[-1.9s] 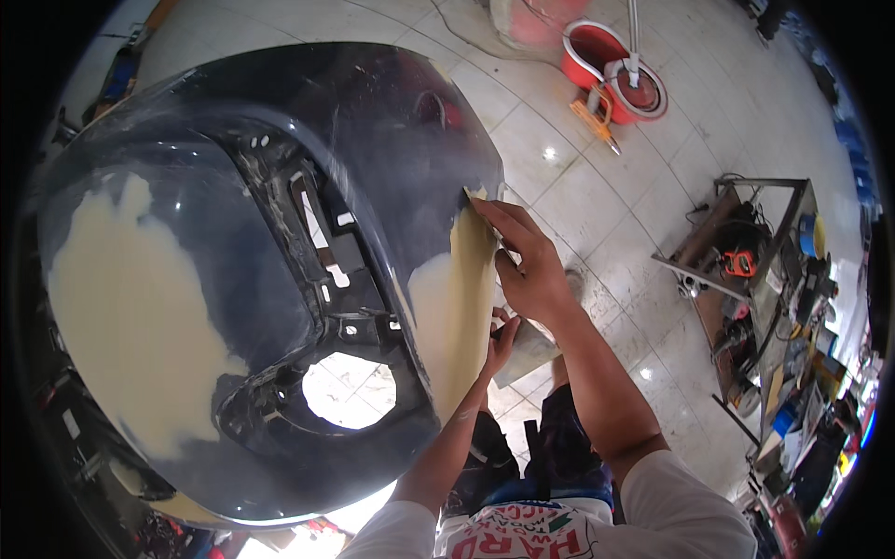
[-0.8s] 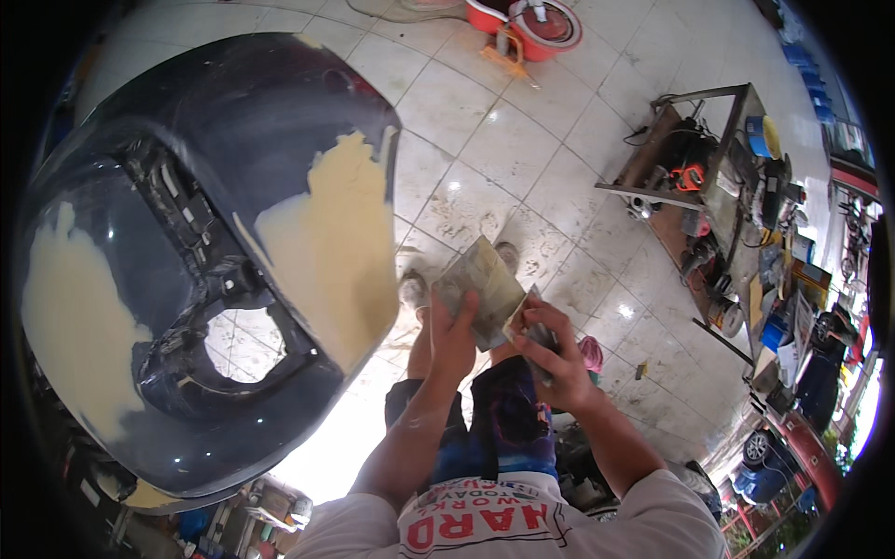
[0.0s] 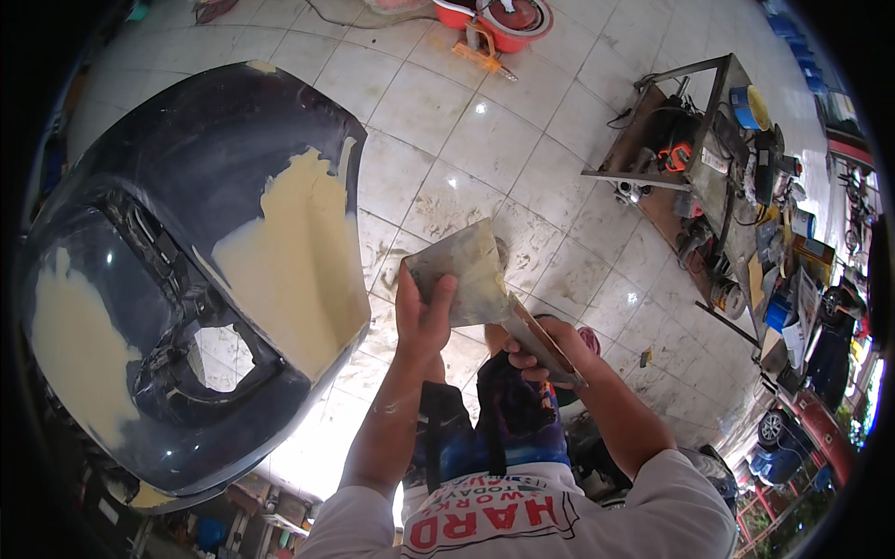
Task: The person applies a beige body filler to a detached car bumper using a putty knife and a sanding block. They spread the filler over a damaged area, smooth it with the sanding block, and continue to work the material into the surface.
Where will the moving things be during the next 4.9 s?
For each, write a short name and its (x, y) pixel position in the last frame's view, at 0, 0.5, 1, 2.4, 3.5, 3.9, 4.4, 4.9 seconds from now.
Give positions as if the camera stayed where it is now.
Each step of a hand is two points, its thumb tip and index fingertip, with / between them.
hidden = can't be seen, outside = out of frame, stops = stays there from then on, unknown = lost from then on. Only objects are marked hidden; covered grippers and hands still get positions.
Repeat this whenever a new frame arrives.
gray metal filler spreader plate: (457, 275) (466, 301) (444, 317) hidden hidden hidden hidden hidden
rust-brown metal putty spreader: (543, 341) (522, 283) (480, 337) (352, 153) (314, 271) (340, 341) (356, 172) (346, 230)
left hand: (449, 277)/(429, 251) (457, 306)/(437, 280) (438, 329)/(443, 307) unknown
right hand: (527, 325)/(509, 330) (513, 279)/(510, 276) (491, 332)/(461, 324) (353, 164)/(329, 138) (327, 286)/(282, 254) (349, 376)/(309, 360) (361, 180)/(338, 155) (354, 254)/(343, 222)

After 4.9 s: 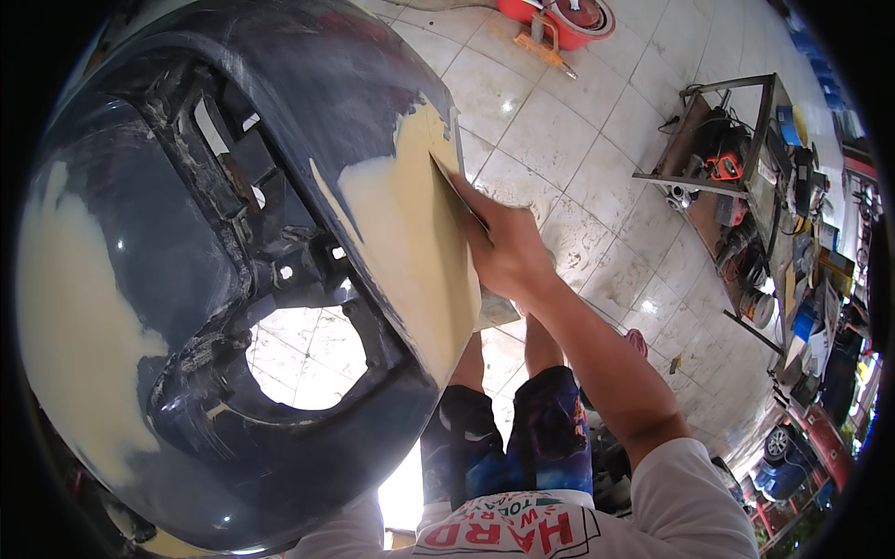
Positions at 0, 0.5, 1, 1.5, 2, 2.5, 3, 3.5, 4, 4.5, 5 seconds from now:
gray metal filler spreader plate: hidden hidden hidden hidden hidden (510, 348) (580, 322) (584, 339) (500, 311) (484, 306) (498, 301)
rust-brown metal putty spreader: (460, 197) (468, 107) (441, 121) (444, 223) (470, 362) (617, 326) (630, 316) (585, 262) (447, 186) (472, 103) (445, 118)
right hand: (472, 226)/(455, 188) (477, 119)/(446, 90) (457, 138)/(423, 98) (456, 257)/(413, 213) (483, 412)/(450, 393) (620, 341)/(617, 311) (627, 345)/(610, 328) (602, 276)/(571, 248) (466, 214)/(441, 169) (494, 123)/(451, 87) (455, 141)/(423, 100)

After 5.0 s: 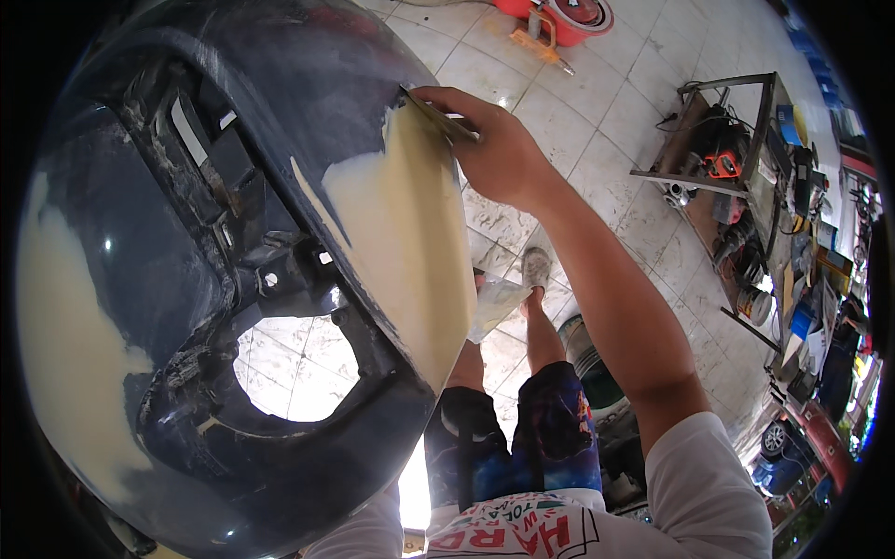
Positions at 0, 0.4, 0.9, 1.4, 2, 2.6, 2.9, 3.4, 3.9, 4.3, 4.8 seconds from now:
gray metal filler spreader plate: (495, 303) (480, 330) (492, 302) (488, 306) (490, 310) (490, 300) (473, 319) (475, 307) (533, 291) (487, 324) (472, 315)
rust-brown metal putty spreader: (441, 116) (444, 221) (461, 350) (480, 132) (435, 168) (467, 346) (511, 297) (537, 120) (572, 319) (534, 213) (469, 161)
left hand: (448, 302)/(440, 282) (443, 313)/(434, 293) (448, 320)/(437, 298) (444, 273)/(427, 249) (444, 289)/(426, 265) (451, 310)/(433, 285) (448, 286)/(426, 259) (453, 286)/(435, 266) (517, 279)/(509, 264) (478, 317)/(445, 291) (467, 320)/(450, 309)
right hand: (451, 140)/(418, 97) (452, 242)/(418, 184) (454, 404)/(433, 381) (504, 155)/(459, 111) (459, 186)/(397, 139) (463, 401)/(439, 394) (528, 330)/(506, 313) (546, 129)/(535, 92) (576, 342)/(571, 323) (555, 236)/(524, 196) (500, 186)/(448, 149)

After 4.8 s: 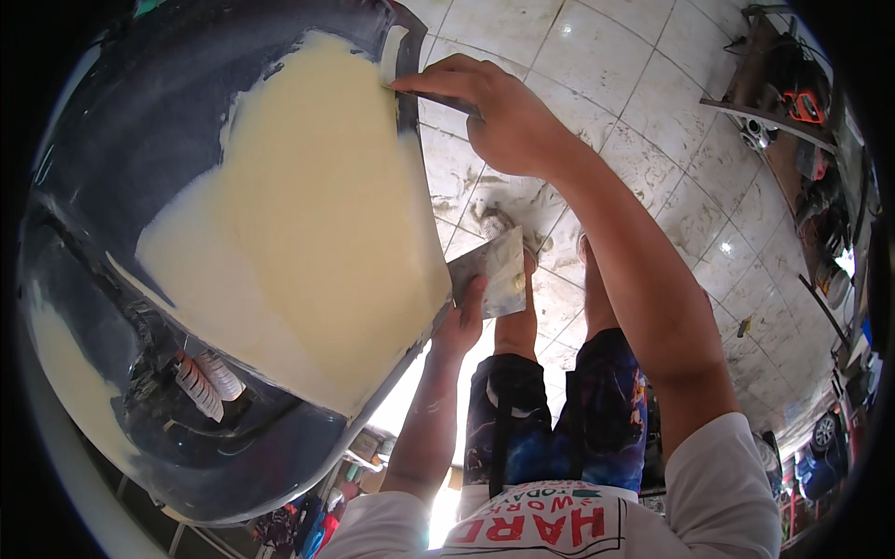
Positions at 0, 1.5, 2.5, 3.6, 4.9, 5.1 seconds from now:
gray metal filler spreader plate: (489, 277) (484, 313) (567, 293) (510, 269) (506, 275) (508, 265)
rust-brown metal putty spreader: (436, 98) (477, 239) (659, 295) (474, 165) (377, 360) (407, 400)
left hand: (480, 284)/(465, 270) (478, 294)/(463, 264) (544, 288)/(528, 266) (474, 225)/(473, 219) (459, 244)/(457, 248) (475, 223)/(477, 227)
right hand: (490, 123)/(403, 90) (482, 302)/(424, 286) (658, 325)/(638, 303) (498, 187)/(431, 132) (386, 398)/(326, 372) (440, 422)/(372, 412)

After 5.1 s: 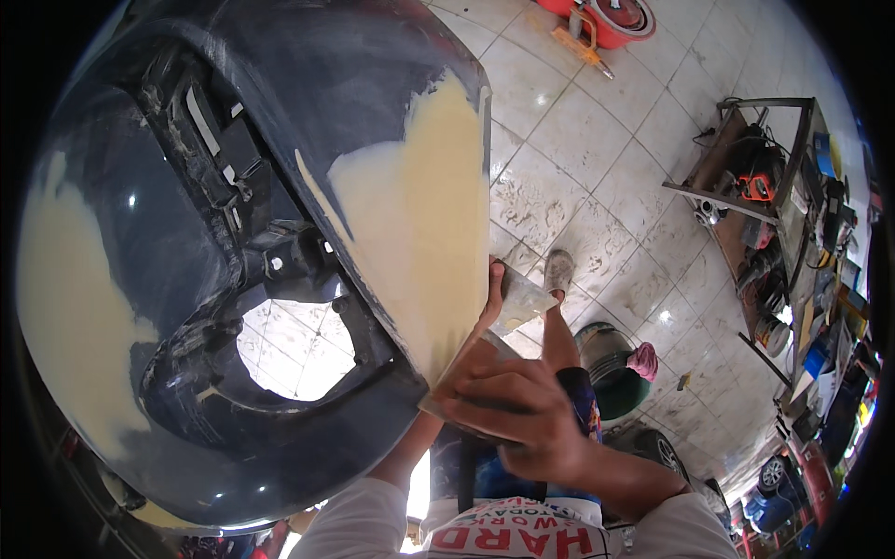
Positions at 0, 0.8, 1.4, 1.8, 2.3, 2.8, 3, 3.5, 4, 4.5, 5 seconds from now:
gray metal filler spreader plate: (519, 298) (564, 275) (598, 285) (585, 292) (516, 268) (520, 262) (519, 260) (524, 270) (527, 248) (515, 263) (514, 264)
rust-brown metal putty spreader: (473, 384) (652, 284) (669, 287) (628, 273) (476, 136) (510, 95) (487, 92) (450, 146) (457, 283) (474, 375) (483, 77)
left hand: (498, 261)/(497, 265) (538, 265)/(535, 252) (586, 272)/(576, 247) (569, 307)/(561, 282) (505, 259)/(479, 241) (514, 251)/(476, 239) (511, 248)/(477, 232) (517, 250)/(476, 230) (511, 270)/(475, 243) (507, 252)/(477, 240) (502, 250)/(478, 237)
right hand: (489, 408)/(453, 389) (654, 307)/(660, 275) (665, 315)/(648, 288) (629, 286)/(602, 259) (496, 164)/(471, 120) (520, 103)/(477, 62) (491, 103)/(450, 59) (475, 176)/(429, 120) (466, 316)/(423, 279) (483, 415)/(458, 401) (508, 92)/(469, 57)

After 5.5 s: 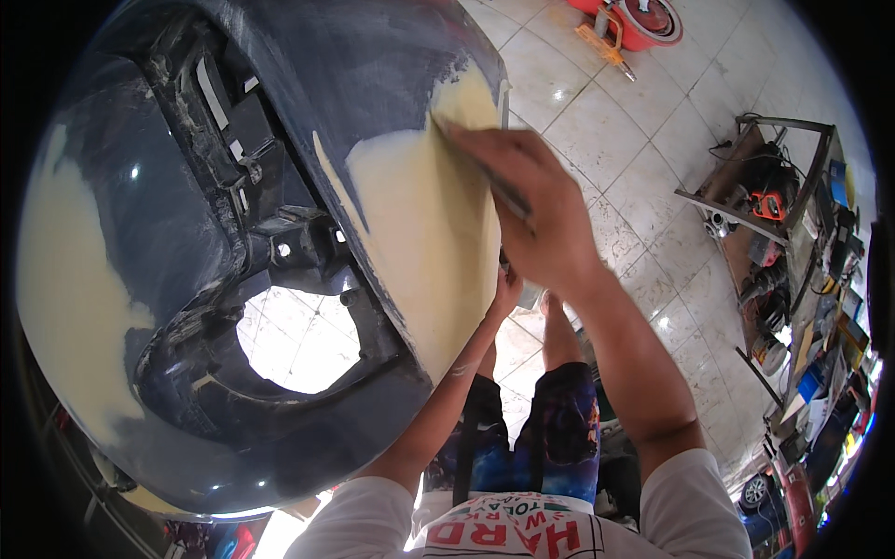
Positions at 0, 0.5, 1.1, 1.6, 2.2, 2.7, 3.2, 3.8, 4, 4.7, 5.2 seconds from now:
gray metal filler spreader plate: (526, 291) (533, 262) (562, 312) (581, 309) (592, 294) (584, 295) (583, 293) (522, 283) (527, 268) (547, 264) hidden
rust-brown metal putty spreader: (482, 168) (471, 339) (609, 367) (641, 314) (630, 360) (642, 285) (600, 276) (499, 156) (564, 179) (495, 84) (482, 225)
left hand: (531, 258)/(496, 229) (527, 268)/(507, 244) (552, 299)/(543, 278) (567, 299)/(547, 271) (583, 289)/(556, 260) (577, 296)/(563, 265) (562, 305)/(562, 287) (499, 237)/(495, 237) (501, 237)/(498, 243) (520, 228)/(514, 231) (521, 236)/(510, 234)
right hand: (495, 191)/(457, 135) (451, 381)/(439, 363) (587, 396)/(597, 392) (637, 335)/(629, 313) (611, 337)/(605, 341) (637, 300)/(643, 274) (601, 294)/(584, 270) (514, 176)/(493, 130) (549, 184)/(530, 141) (504, 104)/(479, 59) (496, 245)/(460, 183)

